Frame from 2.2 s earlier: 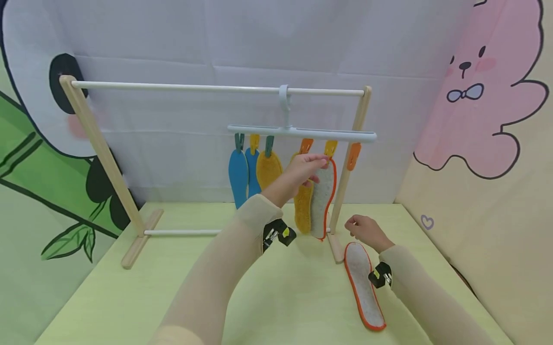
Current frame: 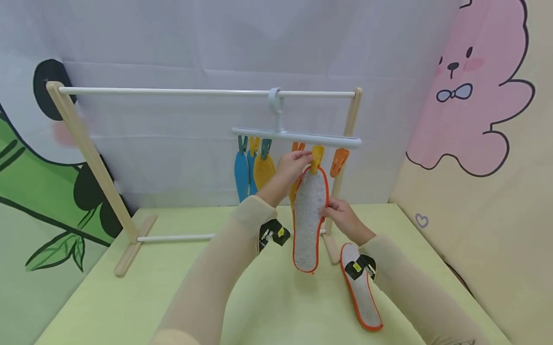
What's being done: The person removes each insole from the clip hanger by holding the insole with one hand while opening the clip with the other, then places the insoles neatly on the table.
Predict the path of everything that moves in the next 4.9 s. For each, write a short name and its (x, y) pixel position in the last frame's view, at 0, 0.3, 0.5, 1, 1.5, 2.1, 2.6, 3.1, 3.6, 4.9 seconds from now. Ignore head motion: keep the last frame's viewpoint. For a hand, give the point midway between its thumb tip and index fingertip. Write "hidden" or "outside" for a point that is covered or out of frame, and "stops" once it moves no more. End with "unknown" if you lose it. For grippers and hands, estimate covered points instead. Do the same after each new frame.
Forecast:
grey insole with orange trim: (309, 219) (309, 221) (308, 221) (310, 223) (306, 222) (305, 223) (306, 224) (303, 224) (299, 223) (296, 225)
right hand: (312, 210) (310, 213) (310, 214) (310, 212) (306, 211) (303, 210) (305, 213) (304, 213) (300, 214) (298, 216)

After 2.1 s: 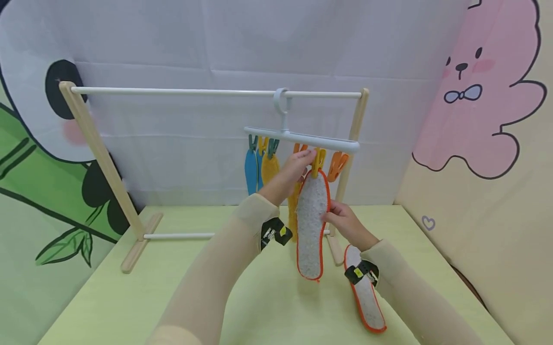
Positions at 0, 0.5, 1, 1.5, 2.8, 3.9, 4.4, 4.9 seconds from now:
right hand: (310, 212) (312, 214) (311, 214) (308, 215) (305, 217) (309, 220) (314, 222) (315, 221)

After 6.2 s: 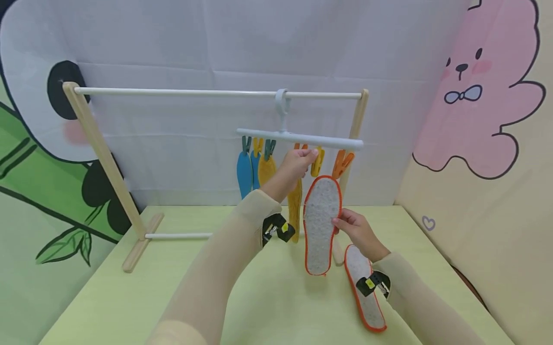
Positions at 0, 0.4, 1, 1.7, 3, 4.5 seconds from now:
grey insole with orange trim: (321, 225) (321, 226) (324, 231) (329, 236) (333, 238) (343, 242)
right hand: (322, 220) (322, 220) (325, 224) (329, 229) (335, 232) (345, 234)

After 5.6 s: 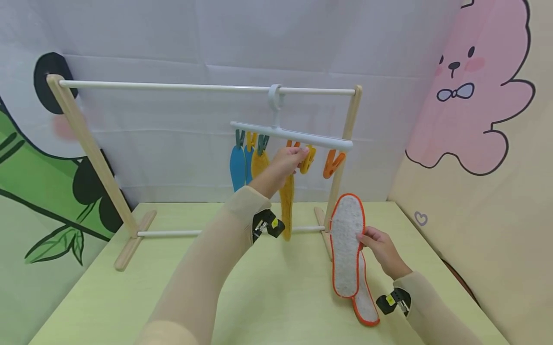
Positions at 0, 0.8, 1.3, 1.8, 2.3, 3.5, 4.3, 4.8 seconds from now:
grey insole with orange trim: (347, 245) (350, 250) (351, 256) (353, 258) (355, 259) (362, 264) (366, 267) (364, 268)
right hand: (348, 236) (350, 239) (351, 245) (353, 246) (356, 246) (363, 252) stops

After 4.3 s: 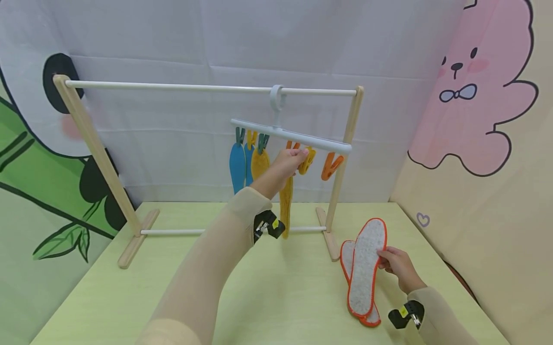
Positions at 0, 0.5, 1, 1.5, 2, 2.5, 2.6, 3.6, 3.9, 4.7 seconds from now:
grey insole with orange trim: (366, 267) (365, 268) (366, 270) (365, 272) (367, 274) (368, 276) (368, 277) (366, 280) stops
right hand: (367, 253) (366, 254) (367, 256) (363, 255) (364, 256) (365, 258) (365, 259) (363, 262) stops

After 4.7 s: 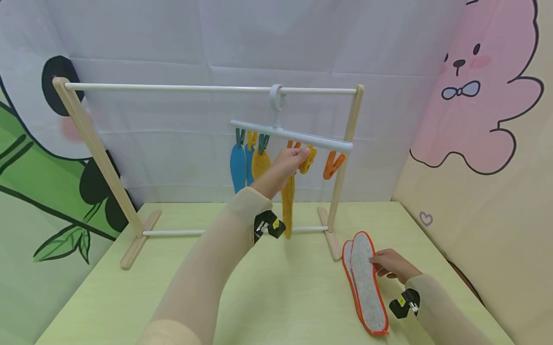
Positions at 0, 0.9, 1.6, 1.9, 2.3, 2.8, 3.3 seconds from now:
right hand: (362, 263) (362, 265) (363, 266) (366, 268) (368, 270) stops

